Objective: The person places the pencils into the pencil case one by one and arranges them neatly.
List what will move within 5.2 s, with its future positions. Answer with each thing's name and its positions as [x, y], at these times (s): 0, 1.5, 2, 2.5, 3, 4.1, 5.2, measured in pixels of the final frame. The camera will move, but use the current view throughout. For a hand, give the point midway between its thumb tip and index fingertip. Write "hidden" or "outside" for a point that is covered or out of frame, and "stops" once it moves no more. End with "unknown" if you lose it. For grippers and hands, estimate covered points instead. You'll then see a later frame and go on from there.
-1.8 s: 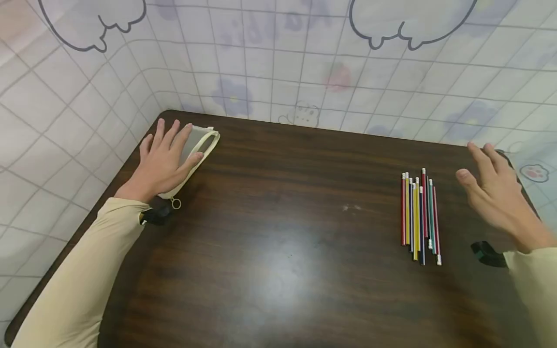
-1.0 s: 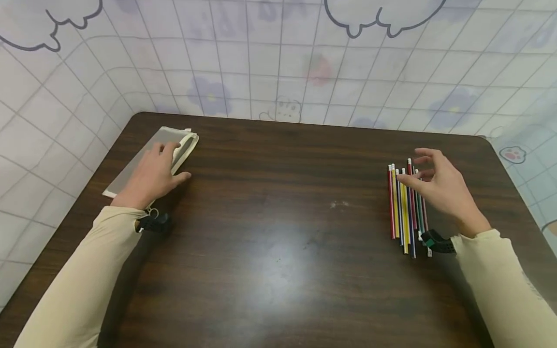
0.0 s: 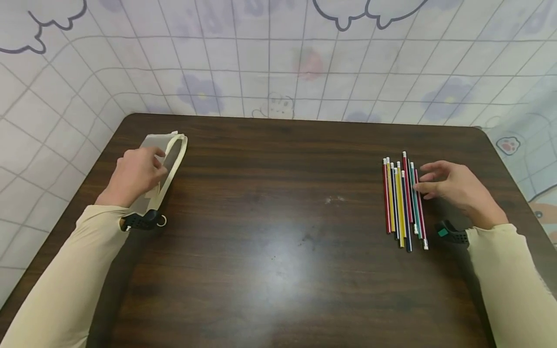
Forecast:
mesh pencil case with cream zipper: [160, 172] [188, 189] [194, 191] [200, 189] [201, 187] [200, 186] [208, 188]
red pencil: [421, 209] [423, 212] [424, 211] [423, 209] [415, 199] [347, 194] [275, 188]
left hand: [166, 162] [191, 170] [196, 171] [204, 169] [204, 167] [203, 167] [210, 168]
right hand: [410, 177] [407, 190] [406, 188] [408, 184] [404, 175] [346, 167] [283, 164]

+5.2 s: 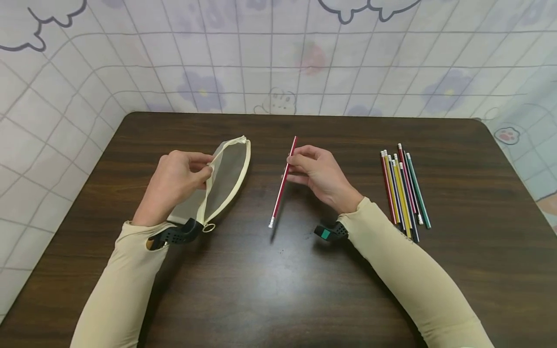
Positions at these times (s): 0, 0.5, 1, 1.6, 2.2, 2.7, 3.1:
mesh pencil case with cream zipper: [215, 184] [222, 185] [230, 186] [240, 190] [243, 193] [239, 189] [235, 189]
red pencil: [283, 182] [262, 176] [250, 178] [249, 177] [249, 178] hidden hidden
left hand: [215, 165] [223, 167] [229, 168] [242, 170] [246, 170] [239, 168] [237, 166]
right hand: [288, 159] [272, 155] [259, 159] [253, 165] [250, 168] [256, 164] [266, 156]

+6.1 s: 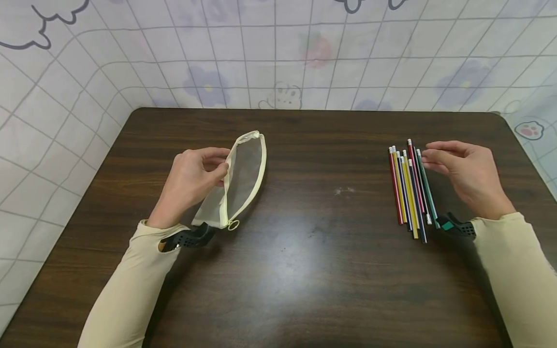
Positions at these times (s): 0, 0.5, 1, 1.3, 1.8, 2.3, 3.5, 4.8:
teal pencil: [428, 189] [428, 189] [428, 189] [432, 188] [431, 188] [432, 189] [432, 208] [430, 196]
right hand: [418, 152] [417, 158] [417, 163] [419, 163] [420, 165] [421, 170] [430, 194] [436, 191]

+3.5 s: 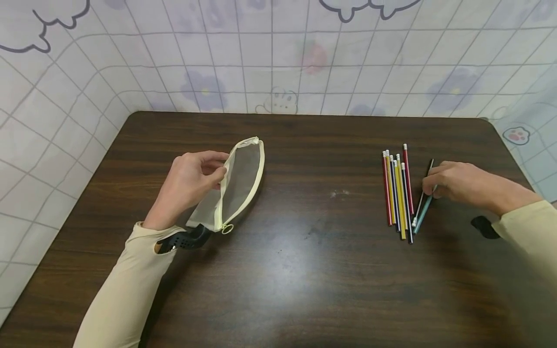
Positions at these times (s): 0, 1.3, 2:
teal pencil: [425, 210] [422, 198] [428, 166]
black pencil: [423, 192] [417, 180] [417, 180]
right hand: [423, 196] [428, 193] [427, 174]

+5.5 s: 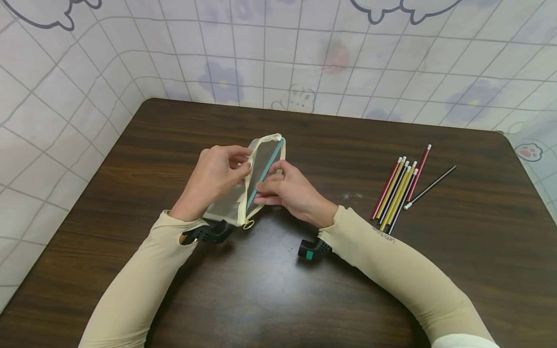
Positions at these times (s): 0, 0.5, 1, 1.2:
right hand: [262, 180] [259, 182] [278, 178] [289, 175]

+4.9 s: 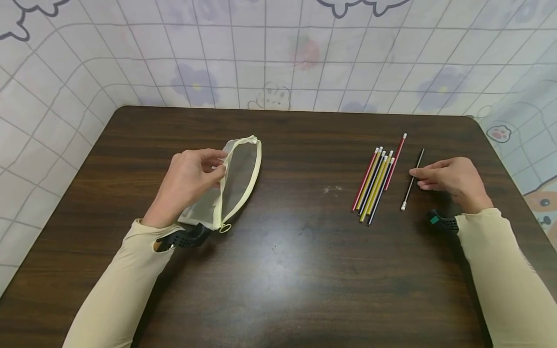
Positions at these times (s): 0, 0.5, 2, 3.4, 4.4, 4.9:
black pencil: [413, 180] [416, 181] [395, 176] [313, 167] [255, 172] [238, 171]
right hand: [406, 173] [409, 174] [397, 161] [326, 153] [270, 161] [253, 164]

